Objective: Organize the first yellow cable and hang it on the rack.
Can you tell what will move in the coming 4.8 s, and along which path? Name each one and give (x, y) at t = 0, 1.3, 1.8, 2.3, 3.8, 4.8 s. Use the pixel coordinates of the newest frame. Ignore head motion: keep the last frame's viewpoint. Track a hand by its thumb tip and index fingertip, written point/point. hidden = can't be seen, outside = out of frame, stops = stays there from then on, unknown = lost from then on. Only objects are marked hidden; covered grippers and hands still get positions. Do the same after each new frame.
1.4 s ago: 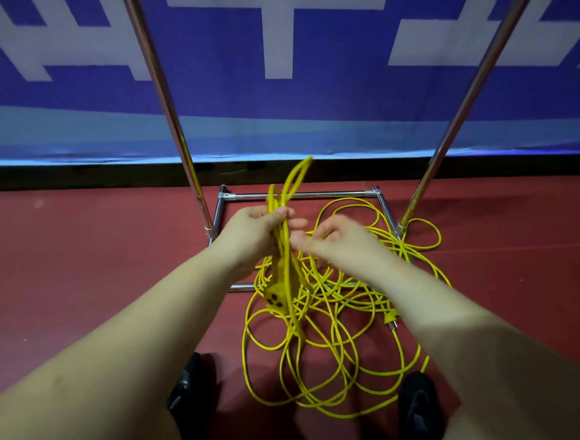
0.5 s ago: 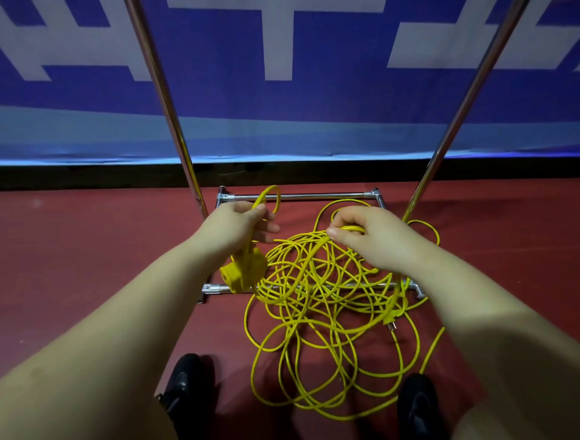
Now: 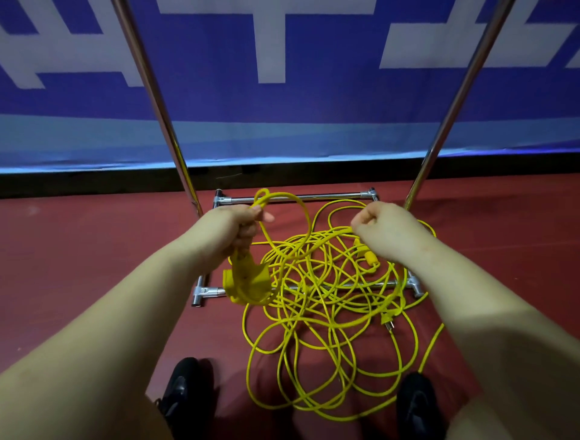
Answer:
yellow extension cable: (283, 277) (286, 279) (286, 284) (302, 275) (274, 275) (287, 277)
left hand: (259, 208)/(273, 222) (271, 219)/(265, 250) (299, 226)/(260, 242) (287, 202)/(257, 220) (240, 211)/(254, 215) (277, 210)/(291, 210)
right hand: (350, 223)/(352, 228) (351, 195)/(349, 172) (303, 249)/(306, 247) (303, 231)/(299, 240) (323, 227)/(309, 230) (273, 260)/(288, 271)

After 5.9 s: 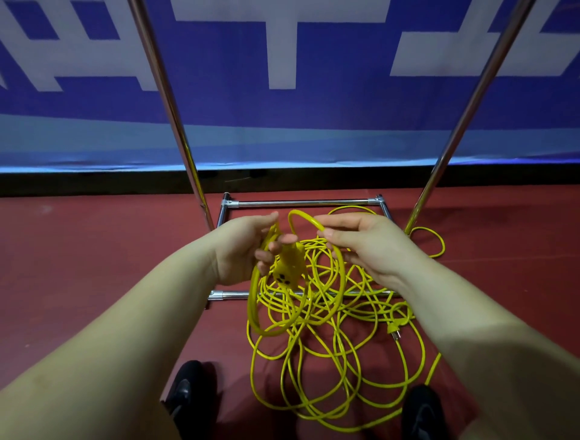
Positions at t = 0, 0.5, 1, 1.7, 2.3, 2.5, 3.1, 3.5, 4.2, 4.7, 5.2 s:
yellow extension cable: (292, 281) (280, 286) (280, 271) (299, 295) (283, 284) (275, 277) (276, 279) (291, 289) (278, 276) (281, 273) (269, 271)
left hand: (281, 213)/(299, 242) (283, 214)/(289, 227) (232, 189)/(236, 195) (322, 248)/(334, 259) (287, 215)/(296, 219) (252, 196)/(261, 195) (260, 204)/(272, 215) (308, 240)/(318, 255) (264, 207)/(276, 211) (259, 203)/(271, 206) (233, 197)/(240, 201)
right hand: (318, 235)/(309, 221) (287, 256)/(288, 255) (328, 314)/(324, 313) (332, 224)/(331, 226) (281, 263)/(299, 285) (296, 311)/(306, 318) (329, 225)/(327, 220) (318, 220)/(319, 218) (293, 295)/(293, 287) (302, 256)/(303, 252) (301, 288)/(322, 303)

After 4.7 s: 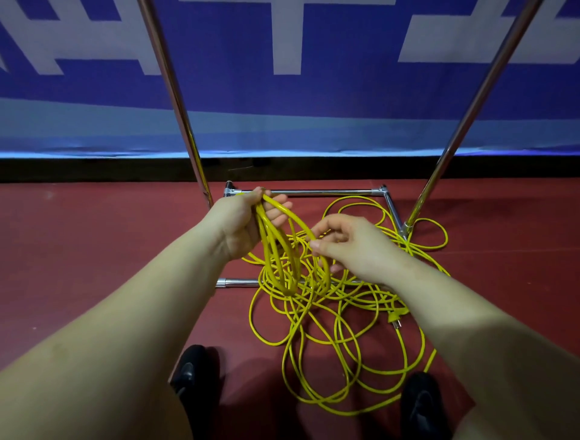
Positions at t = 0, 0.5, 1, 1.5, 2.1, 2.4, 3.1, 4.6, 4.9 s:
yellow extension cable: (285, 259) (274, 256) (252, 251) (309, 264) (286, 256) (269, 241) (278, 260) (268, 250) (256, 241)
left hand: (263, 189)/(276, 192) (238, 183)/(245, 187) (244, 184)/(250, 187) (329, 233)/(334, 240) (285, 189)/(298, 193) (245, 170)/(255, 170) (278, 188)/(289, 197) (246, 170)/(250, 184) (258, 179)/(265, 184)
right hand: (306, 242)/(308, 238) (306, 274)/(326, 289) (345, 229)/(343, 230) (351, 201)/(347, 203) (306, 234)/(314, 241) (324, 273)/(326, 273) (347, 214)/(339, 214) (335, 283)/(349, 286) (347, 235)/(346, 244)

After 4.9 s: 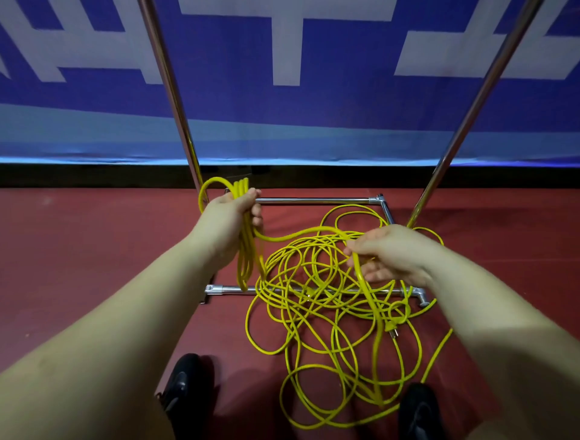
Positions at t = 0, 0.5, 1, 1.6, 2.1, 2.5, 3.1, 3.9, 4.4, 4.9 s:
yellow extension cable: (254, 249) (292, 274) (303, 278) (273, 272) (269, 263) (306, 278) (280, 267) (279, 276) (279, 267) (246, 249)
left hand: (257, 188)/(263, 193) (308, 226)/(311, 229) (326, 237)/(334, 240) (273, 209)/(281, 212) (274, 207)/(280, 211) (320, 242)/(328, 246) (290, 209)/(301, 217) (301, 205)/(303, 229) (278, 201)/(287, 211) (236, 178)/(235, 191)
right hand: (343, 244)/(342, 254) (330, 243)/(332, 238) (341, 218)/(344, 219) (299, 274)/(302, 272) (334, 221)/(335, 218) (351, 208)/(352, 214) (303, 267)/(306, 259) (315, 231)/(307, 218) (292, 264)/(300, 277) (342, 257)/(347, 258)

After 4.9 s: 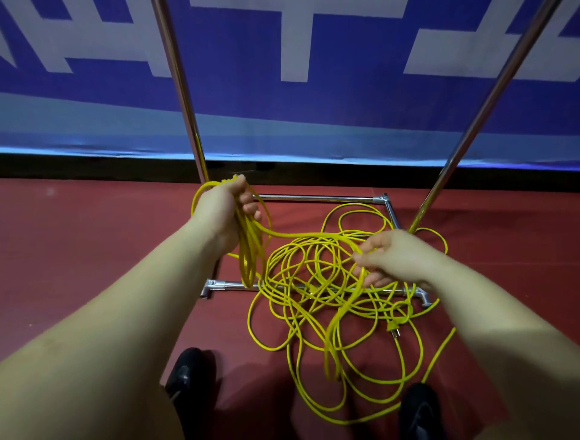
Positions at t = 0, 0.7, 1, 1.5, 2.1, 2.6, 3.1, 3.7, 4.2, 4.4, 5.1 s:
yellow extension cable: (254, 245) (313, 276) (296, 265) (269, 254) (286, 265) (297, 270) (271, 252) (297, 262) (307, 271) (308, 271) (283, 257)
left hand: (245, 174)/(245, 187) (332, 249)/(338, 250) (303, 213)/(312, 216) (252, 192)/(263, 194) (311, 225)/(315, 231) (316, 222)/(324, 229) (256, 182)/(265, 190) (324, 229)/(328, 231) (334, 237)/(340, 243) (332, 242)/(338, 241) (272, 202)/(285, 200)
right hand: (350, 256)/(354, 257) (372, 195)/(370, 202) (306, 269)/(323, 275) (332, 254)/(333, 245) (339, 221)/(338, 220) (331, 214)/(328, 216) (341, 269)/(352, 278) (347, 220)/(347, 225) (354, 220)/(353, 227) (351, 217)/(347, 227) (317, 297)/(319, 292)

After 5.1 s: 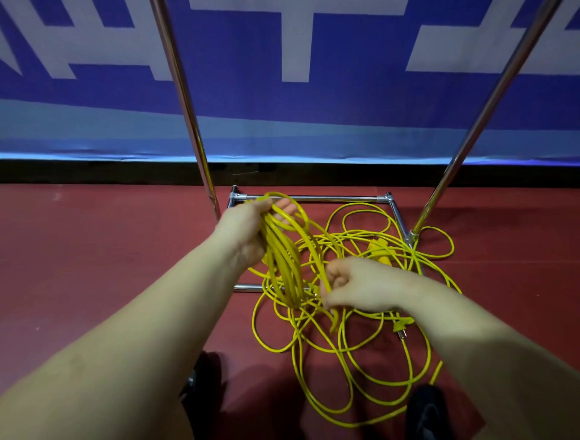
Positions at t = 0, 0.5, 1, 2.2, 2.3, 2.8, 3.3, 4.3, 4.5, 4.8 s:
yellow extension cable: (285, 259) (260, 262) (315, 276) (274, 254) (278, 261) (289, 265) (288, 251) (315, 269) (319, 275) (300, 260)
left hand: (273, 203)/(286, 201) (266, 200)/(273, 209) (343, 248)/(350, 250) (290, 203)/(296, 208) (299, 210)/(305, 215) (302, 197)/(319, 221) (279, 190)/(287, 196) (340, 248)/(341, 246) (339, 267)/(344, 255) (314, 220)/(321, 220)
right hand: (320, 299)/(322, 294) (358, 227)/(354, 225) (361, 218)/(360, 221) (348, 231)/(346, 219) (346, 223)/(345, 215) (325, 232)/(315, 219) (320, 259)/(315, 269) (373, 214)/(376, 225) (375, 206)/(365, 214) (309, 267)/(324, 282)

